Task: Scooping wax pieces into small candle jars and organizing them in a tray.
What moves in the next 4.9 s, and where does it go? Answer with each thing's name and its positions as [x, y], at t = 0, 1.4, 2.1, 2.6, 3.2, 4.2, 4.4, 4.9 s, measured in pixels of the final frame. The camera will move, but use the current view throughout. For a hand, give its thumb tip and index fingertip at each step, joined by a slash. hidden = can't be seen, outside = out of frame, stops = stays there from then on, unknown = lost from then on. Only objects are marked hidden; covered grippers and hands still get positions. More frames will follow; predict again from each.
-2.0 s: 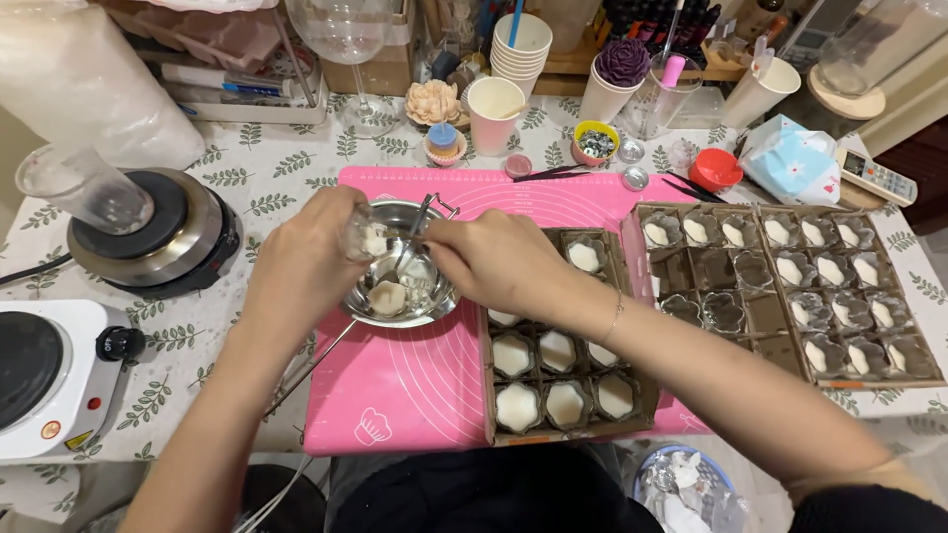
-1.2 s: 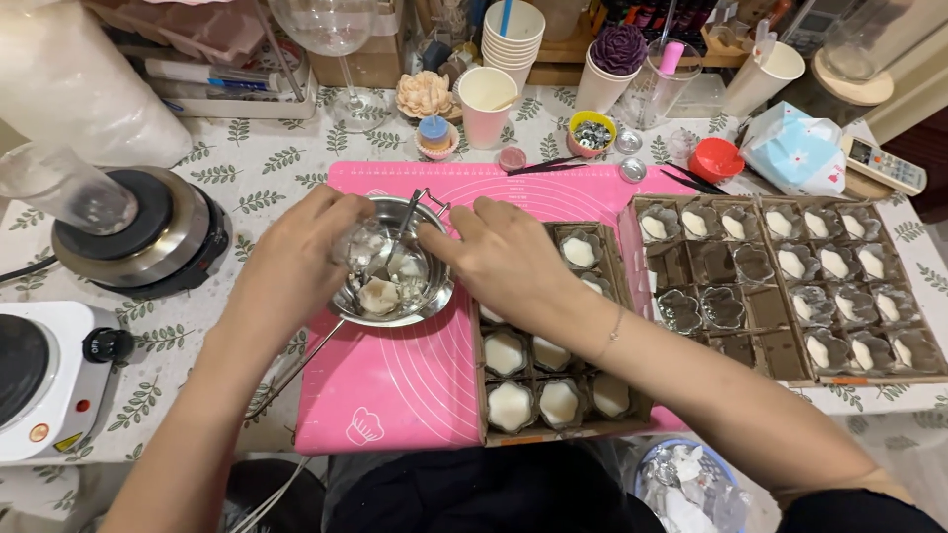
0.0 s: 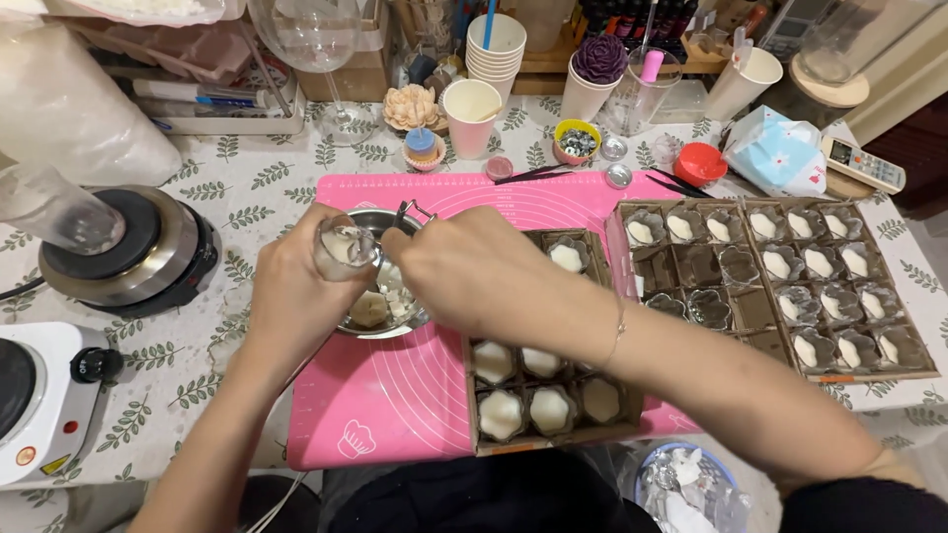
small flower-shaped glass candle jar: [344, 249] [357, 268] [354, 249] [337, 227] [347, 237] [362, 271] [380, 278] [347, 255]
small gold spoon: [370, 237] [389, 248] [370, 245] [370, 228] [377, 241] [382, 251] [392, 254] [378, 242]
left hand: [373, 267]/[348, 231] [378, 290]/[369, 242] [373, 275]/[365, 247] [371, 248]/[330, 208] [373, 265]/[357, 222] [379, 307]/[373, 263] [389, 309]/[383, 265] [376, 277]/[364, 234]
right hand: [422, 269]/[414, 252] [424, 261]/[419, 258] [419, 266]/[424, 260] [415, 253]/[424, 249] [427, 279]/[415, 248] [443, 259]/[438, 248] [436, 255]/[439, 247] [407, 252]/[420, 244]

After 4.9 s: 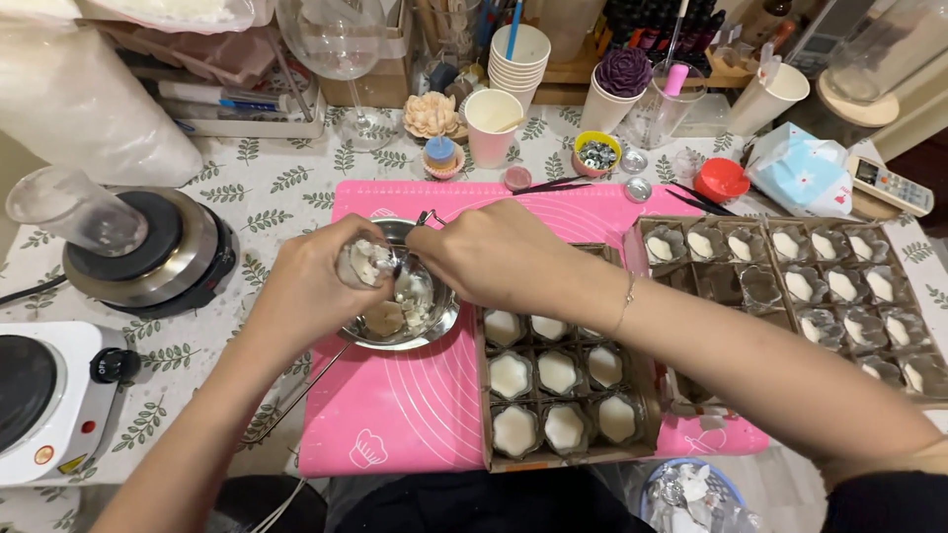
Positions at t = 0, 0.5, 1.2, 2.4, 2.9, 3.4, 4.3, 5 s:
small gold spoon: [397, 250] [435, 257] hidden [396, 262] [392, 252] [397, 251] hidden hidden
left hand: [393, 285]/[382, 241] [351, 286]/[352, 238] [397, 284]/[374, 239] [404, 287]/[386, 248] [406, 289]/[395, 250] [400, 292]/[387, 237] [388, 291]/[365, 231] [394, 275]/[361, 233]
right hand: [426, 261]/[438, 253] [473, 277]/[483, 268] [464, 305]/[456, 284] [455, 295]/[435, 255] [453, 277]/[457, 268] [451, 279]/[458, 257] [445, 308]/[446, 294] [436, 301]/[439, 287]

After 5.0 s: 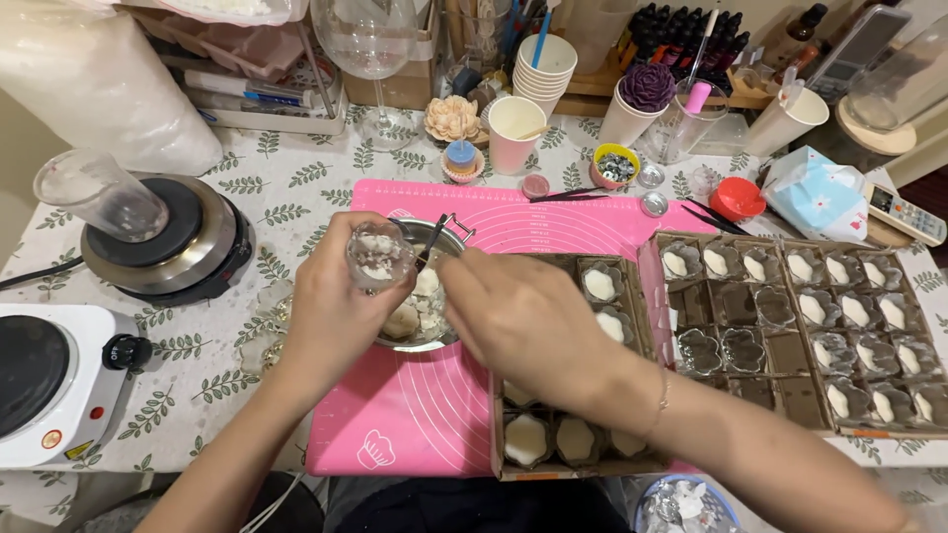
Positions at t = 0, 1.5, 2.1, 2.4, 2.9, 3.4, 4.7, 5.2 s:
small flower-shaped glass candle jar: [379, 256] [387, 263] [404, 265] [401, 272] [391, 265] [389, 263] [379, 274] [339, 267]
small gold spoon: hidden hidden hidden hidden [428, 248] [422, 260] [425, 278] [450, 310]
left hand: [411, 273]/[381, 229] [410, 283]/[381, 226] [427, 282]/[399, 230] [425, 283]/[403, 234] [393, 275]/[412, 231] [359, 272]/[399, 229] [359, 288]/[385, 245] [351, 294]/[339, 234]
right hand: [456, 301]/[460, 287] [467, 315]/[460, 296] [470, 322]/[477, 312] [472, 303]/[466, 279] [467, 273]/[453, 252] [459, 287]/[444, 263] [476, 301]/[455, 271] [492, 342]/[490, 318]

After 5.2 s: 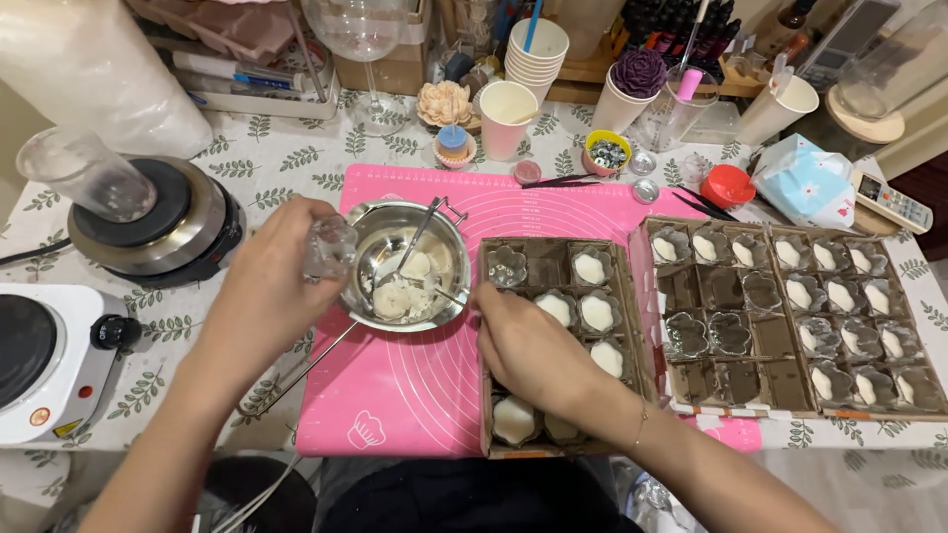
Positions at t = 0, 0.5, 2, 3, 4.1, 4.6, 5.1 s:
small flower-shaped glass candle jar: [329, 247] [341, 264] [370, 243] [323, 219] hidden hidden [553, 265]
small gold spoon: [441, 292] [451, 290] [397, 281] [449, 303] [678, 292] [666, 290] [718, 290]
small flower-shaped glass candle jar: [590, 268] [590, 268] [590, 268] [590, 268] [590, 268] [576, 255] [561, 241]
left hand: [341, 275]/[328, 215] [361, 288]/[345, 231] [384, 268]/[359, 214] [350, 248]/[307, 191] [578, 288]/[571, 223] [595, 283]/[584, 184] [596, 269]/[585, 179]
right hand: [484, 324]/[481, 300] [488, 325]/[486, 311] [428, 307]/[421, 293] [478, 331]/[477, 309] [705, 340]/[697, 317] [696, 341]/[688, 315] [739, 339]/[734, 315]

